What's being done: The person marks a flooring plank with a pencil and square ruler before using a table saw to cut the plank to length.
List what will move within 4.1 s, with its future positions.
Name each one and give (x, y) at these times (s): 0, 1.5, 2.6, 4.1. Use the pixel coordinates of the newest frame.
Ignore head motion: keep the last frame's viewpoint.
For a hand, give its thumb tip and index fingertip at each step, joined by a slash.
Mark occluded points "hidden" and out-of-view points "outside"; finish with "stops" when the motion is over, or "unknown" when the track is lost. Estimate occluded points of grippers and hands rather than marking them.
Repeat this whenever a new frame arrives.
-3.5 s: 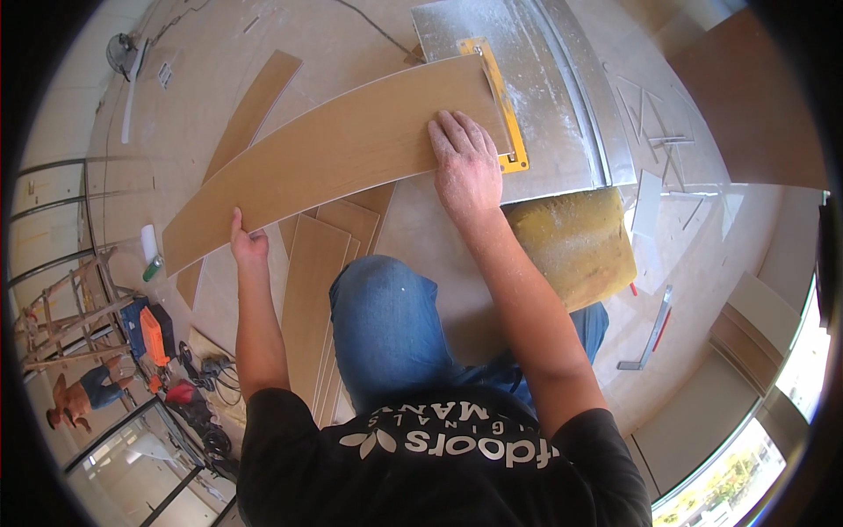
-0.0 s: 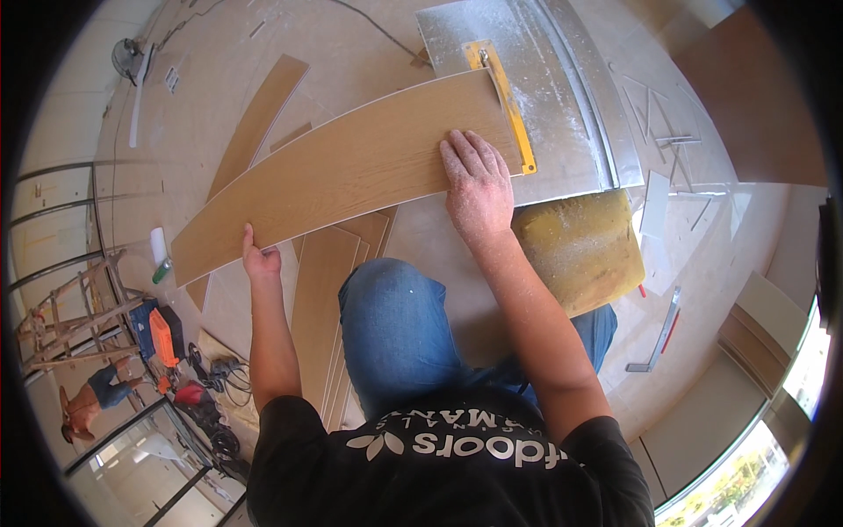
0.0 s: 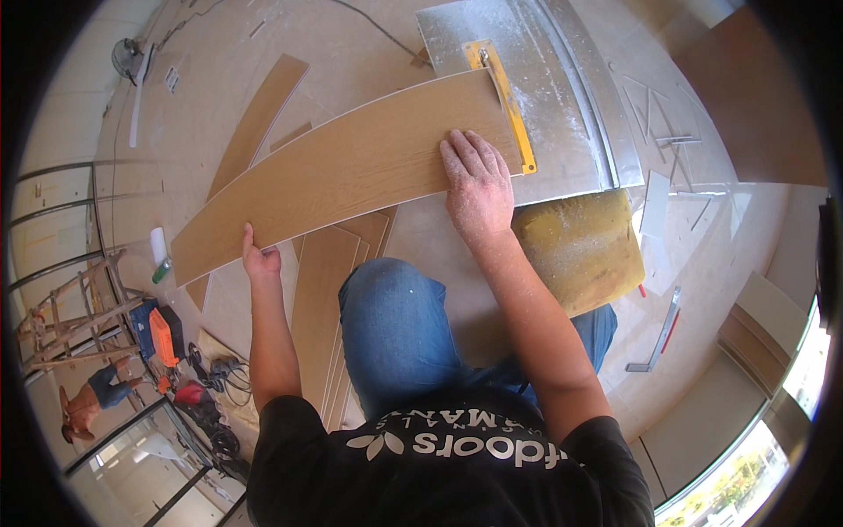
long light-oak flooring plank: (336, 170) (220, 246) (276, 70) (276, 70)
long light-oak flooring plank: (319, 337) (319, 337) (319, 337) (281, 268)
left hand: (248, 223)/(251, 217) (235, 272)/(234, 268) (260, 219)/(261, 222) (273, 369)/(270, 359)

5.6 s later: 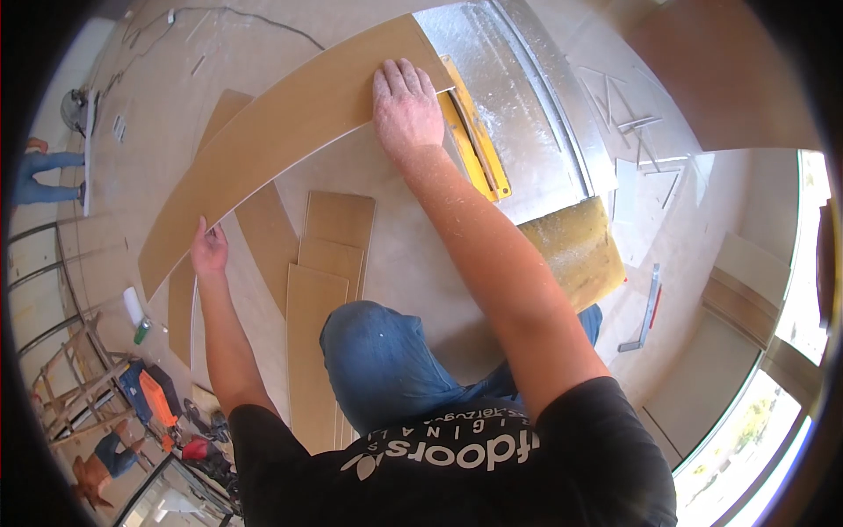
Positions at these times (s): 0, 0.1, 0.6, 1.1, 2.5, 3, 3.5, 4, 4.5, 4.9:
long light-oak flooring plank: (270, 137) (269, 138) (264, 135) (263, 137) (263, 140) (265, 145) (264, 148) (265, 153) (267, 159) (270, 164)
left hand: (200, 218)/(203, 212) (199, 216)/(201, 211) (195, 216)/(196, 210) (194, 218)/(194, 211) (194, 223)/(196, 215) (196, 226)/(199, 220) (197, 230)/(197, 224) (198, 234)/(198, 228) (200, 239)/(200, 233) (202, 246)/(201, 238)
right hand: (386, 96)/(384, 70) (385, 97)/(384, 71) (386, 97)/(387, 72) (388, 97)/(387, 71) (388, 101)/(387, 76) (395, 105)/(388, 80) (395, 109)/(393, 84) (397, 116)/(394, 88) (404, 123)/(396, 95) (403, 128)/(400, 100)

